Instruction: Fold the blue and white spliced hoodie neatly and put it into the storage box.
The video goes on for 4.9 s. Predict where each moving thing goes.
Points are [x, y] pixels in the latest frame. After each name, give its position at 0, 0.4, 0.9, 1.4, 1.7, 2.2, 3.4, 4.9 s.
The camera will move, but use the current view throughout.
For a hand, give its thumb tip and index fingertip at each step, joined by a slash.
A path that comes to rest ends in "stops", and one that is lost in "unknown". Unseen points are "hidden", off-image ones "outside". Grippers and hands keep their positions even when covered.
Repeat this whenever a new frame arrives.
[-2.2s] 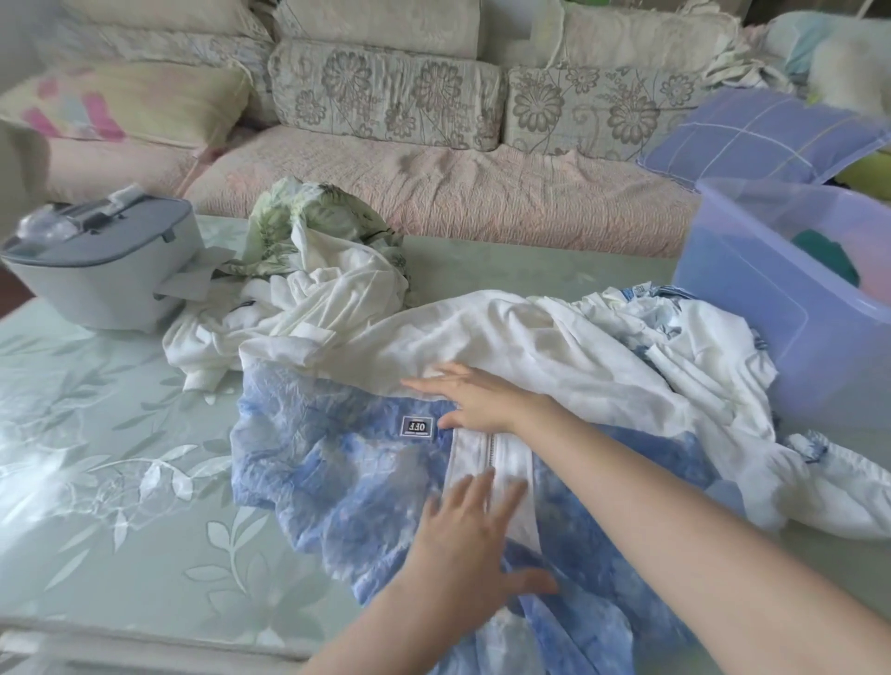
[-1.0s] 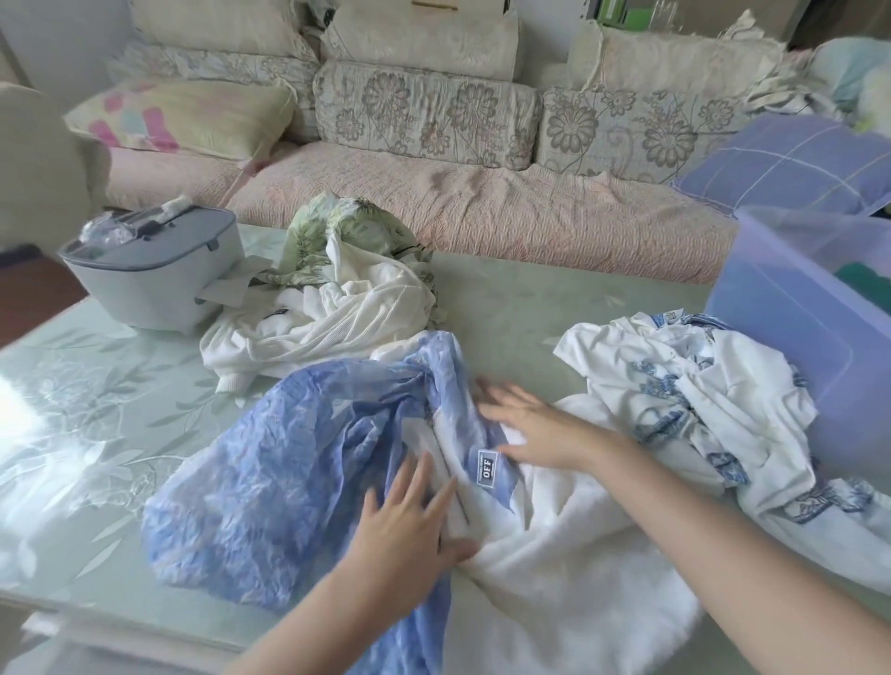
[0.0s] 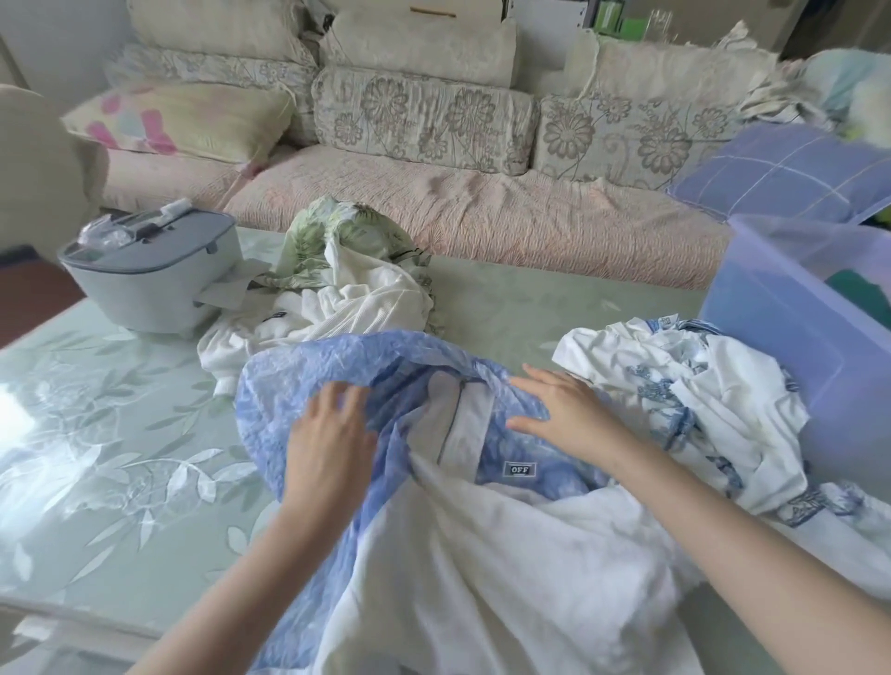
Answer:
blue and white hoodie: [466, 508] [460, 499] [466, 490] [467, 499] [453, 473] [445, 472] [472, 475] [448, 477]
left hand: [366, 423]/[370, 392] [327, 374]/[328, 386] [414, 324]/[396, 261] [420, 391]/[394, 413] [347, 295]/[331, 298] [393, 435]/[389, 401] [435, 457]/[431, 407] [506, 580]/[459, 456]
right hand: [505, 420]/[505, 373] [454, 379]/[460, 335] [541, 302]/[531, 320] [525, 395]/[554, 398] [558, 331]/[592, 339] [547, 402]/[552, 368] [605, 445]/[629, 433] [623, 427]/[648, 416]

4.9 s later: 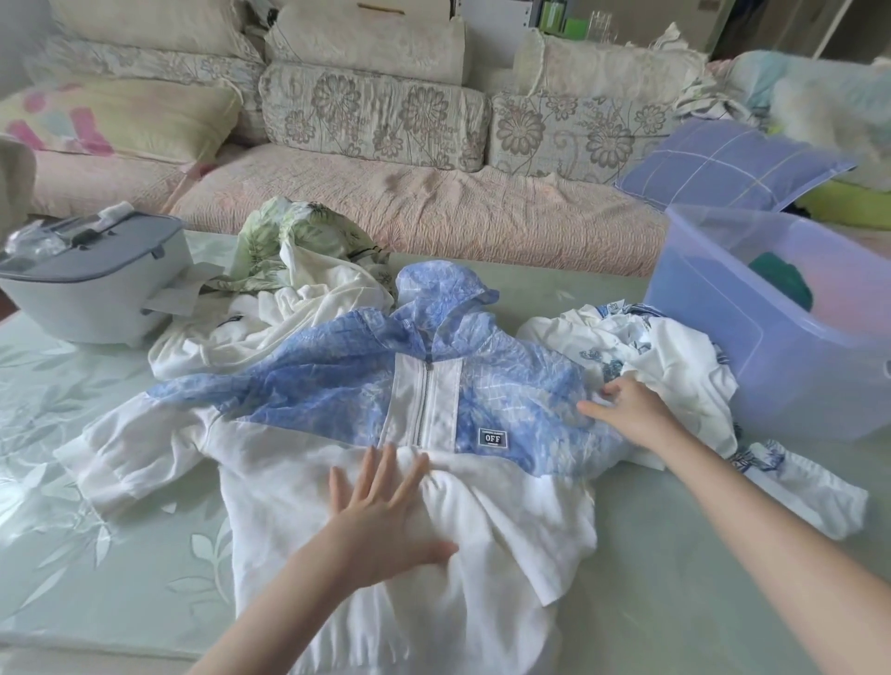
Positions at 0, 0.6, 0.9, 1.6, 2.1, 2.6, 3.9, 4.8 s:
blue and white hoodie: [415, 466] [430, 455] [426, 461] [419, 478] [419, 504] [434, 508] [462, 480] [459, 463]
left hand: [471, 555]/[425, 446] [402, 495]/[396, 413] [291, 475]/[256, 493] [327, 604]/[323, 563] outside/[335, 634] [294, 568]/[295, 503] [323, 452]/[301, 421] [372, 334]/[357, 317]
right hand: [578, 406]/[600, 395] [565, 373]/[560, 342] [542, 468]/[582, 501] [512, 622]/[478, 566] [516, 560]/[512, 557] [587, 520]/[615, 512] [511, 490]/[515, 438] [520, 340]/[546, 308]

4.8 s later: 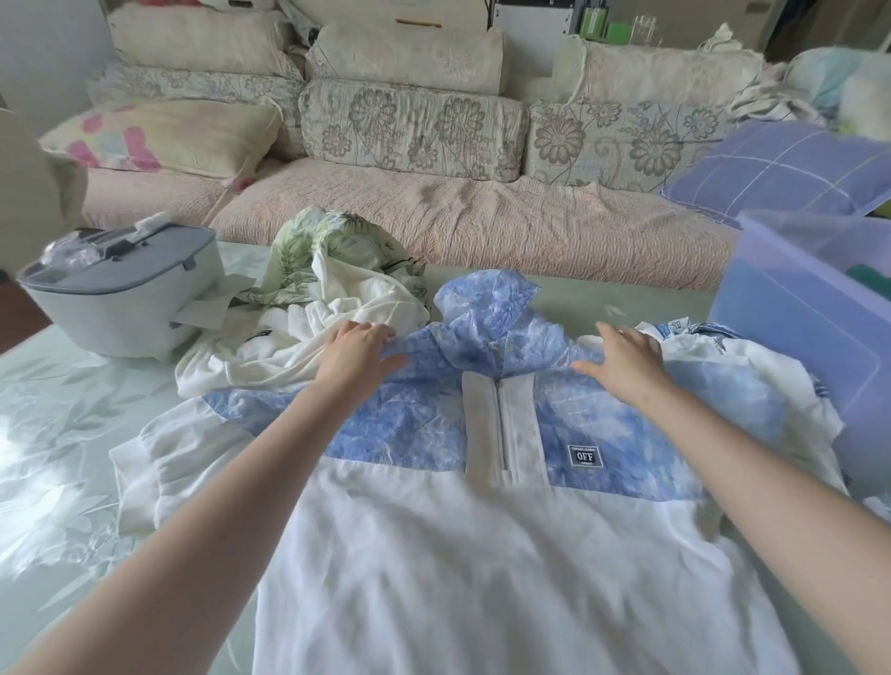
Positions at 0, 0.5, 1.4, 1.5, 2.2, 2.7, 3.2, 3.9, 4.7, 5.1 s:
blue and white hoodie: [501, 501] [508, 444] [495, 467] [498, 464] [485, 470] [490, 472] [483, 479] [490, 482] [488, 478] [486, 475]
left hand: [407, 352]/[390, 333] [401, 249]/[389, 251] [349, 373]/[311, 352] [333, 382]/[302, 368] [408, 417]/[393, 370] [482, 460]/[456, 412] [543, 557]/[514, 471] [545, 569]/[504, 465] [613, 555]/[582, 464] [620, 530]/[592, 460]
right hand: [572, 361]/[601, 325] [598, 299]/[607, 298] [467, 434]/[467, 381] [418, 460]/[412, 399] [413, 485]/[414, 424] [644, 395]/[638, 359] [705, 377]/[726, 386] [737, 423]/[743, 387] [704, 383]/[745, 373] [779, 370]/[785, 367]

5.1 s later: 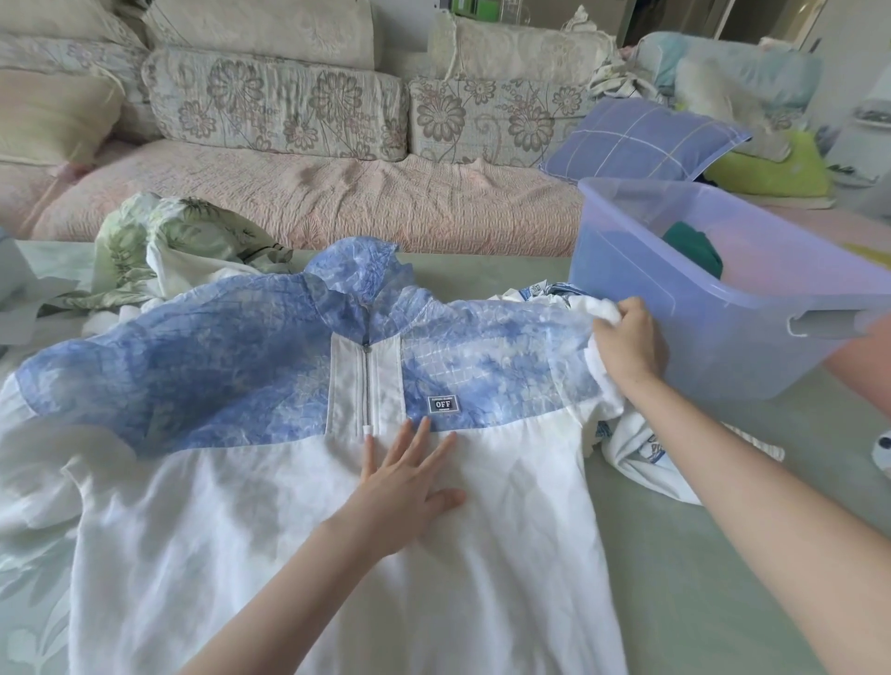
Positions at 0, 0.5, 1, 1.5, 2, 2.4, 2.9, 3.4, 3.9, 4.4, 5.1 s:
blue and white hoodie: [355, 457] [360, 455] [357, 455] [352, 457] [353, 470] [357, 469] [359, 465] [363, 469] [367, 469] [367, 476] [358, 511]
left hand: [474, 484]/[456, 425] [468, 498]/[459, 425] [462, 494]/[448, 415] [429, 478]/[415, 417] [432, 537]/[403, 462] [400, 531]/[399, 464] [392, 529]/[395, 465] [348, 497]/[318, 438] [288, 490]/[263, 431] [347, 506]/[335, 463] outside/[46, 646]
right hand: [607, 319]/[612, 316] [570, 323]/[597, 331] [583, 341]/[585, 313] [540, 399]/[538, 366] [574, 440]/[592, 491] [573, 459]/[593, 481] [562, 462]/[598, 439] [576, 420]/[606, 468] [574, 444]/[613, 425] [510, 454]/[530, 427] [534, 587]/[535, 546]

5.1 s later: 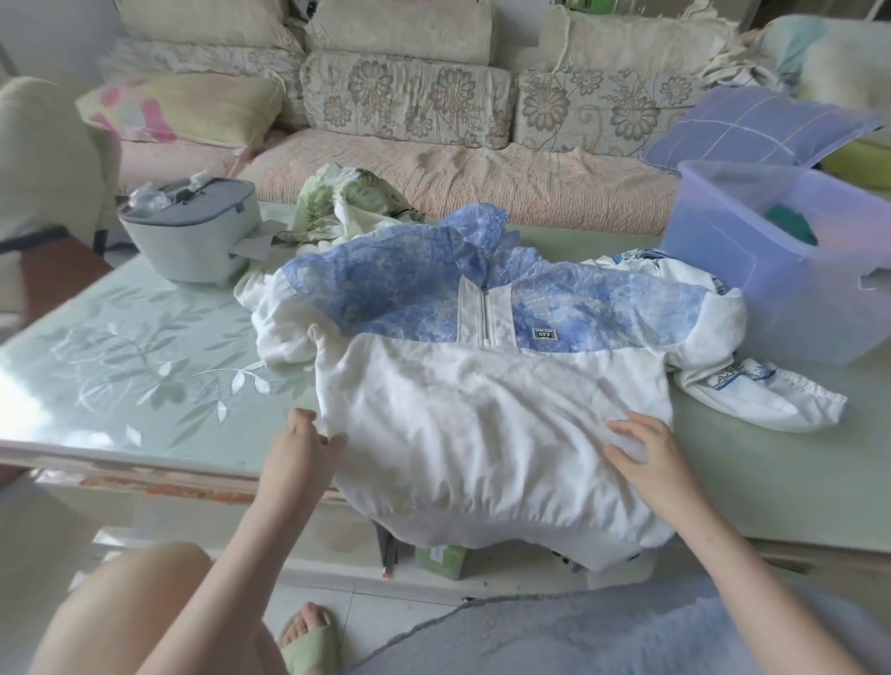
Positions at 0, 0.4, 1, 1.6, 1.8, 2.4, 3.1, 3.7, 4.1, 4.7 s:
blue and white hoodie: [487, 376] [485, 380] [485, 377] [486, 383] [486, 384] [490, 383] [489, 382] [490, 378] [490, 367] [485, 357]
left hand: [339, 434]/[308, 417] [375, 434]/[364, 441] [340, 433]/[326, 423] [389, 486]/[368, 432] [374, 491]/[349, 418] [369, 481]/[331, 441] [357, 503]/[356, 479] [395, 449]/[390, 412] [416, 356]/[404, 321] [438, 284]/[434, 247]
right hand: [608, 452]/[610, 429] [639, 463]/[669, 487] [682, 443]/[693, 447] [634, 476]/[639, 456] [633, 521]/[653, 444] [661, 508]/[675, 465] [669, 497]/[665, 475] [582, 468]/[581, 431] [526, 369]/[523, 344] [485, 309]/[492, 288]

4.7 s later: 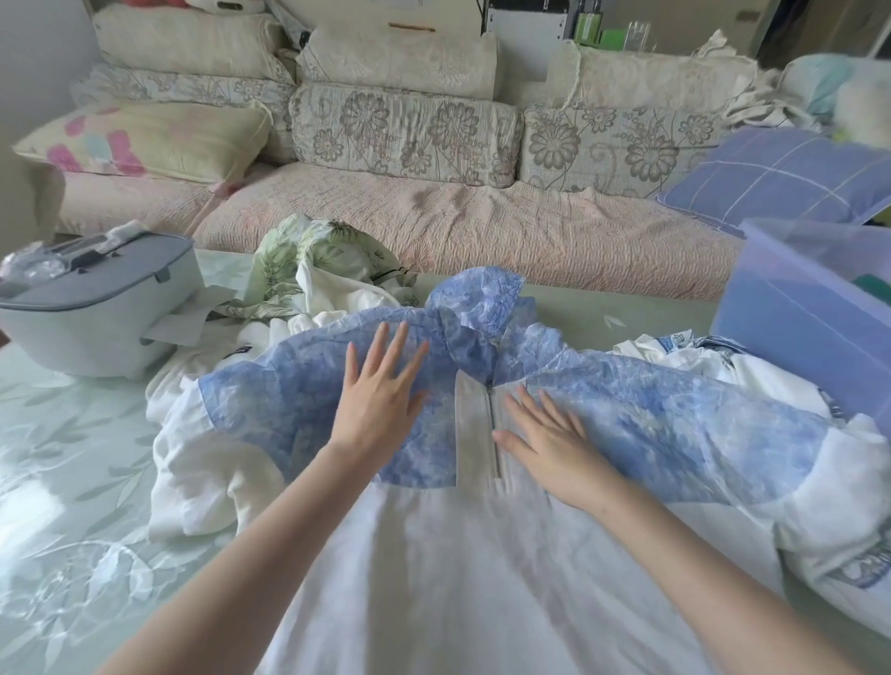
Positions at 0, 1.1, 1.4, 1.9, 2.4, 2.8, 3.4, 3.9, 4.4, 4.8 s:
blue and white hoodie: [494, 501] [493, 488] [509, 503] [503, 512] [509, 525] [513, 533] [517, 541] [515, 531] stops
left hand: [428, 387]/[424, 335] [452, 380]/[456, 363] [396, 354]/[439, 398] [449, 484]/[452, 453] [453, 462]/[418, 443] [437, 444]/[417, 435] [393, 472]/[391, 469] [465, 516]/[466, 518] [428, 471]/[375, 459] [484, 484]/[456, 410]
right hand: [495, 428]/[503, 390] [513, 263]/[521, 256] [496, 613]/[491, 570] [554, 465]/[581, 484] [601, 516]/[614, 464] [575, 532]/[606, 539] [627, 632]/[624, 620] [561, 567]/[558, 558] [628, 496]/[618, 496] [604, 513]/[640, 434]

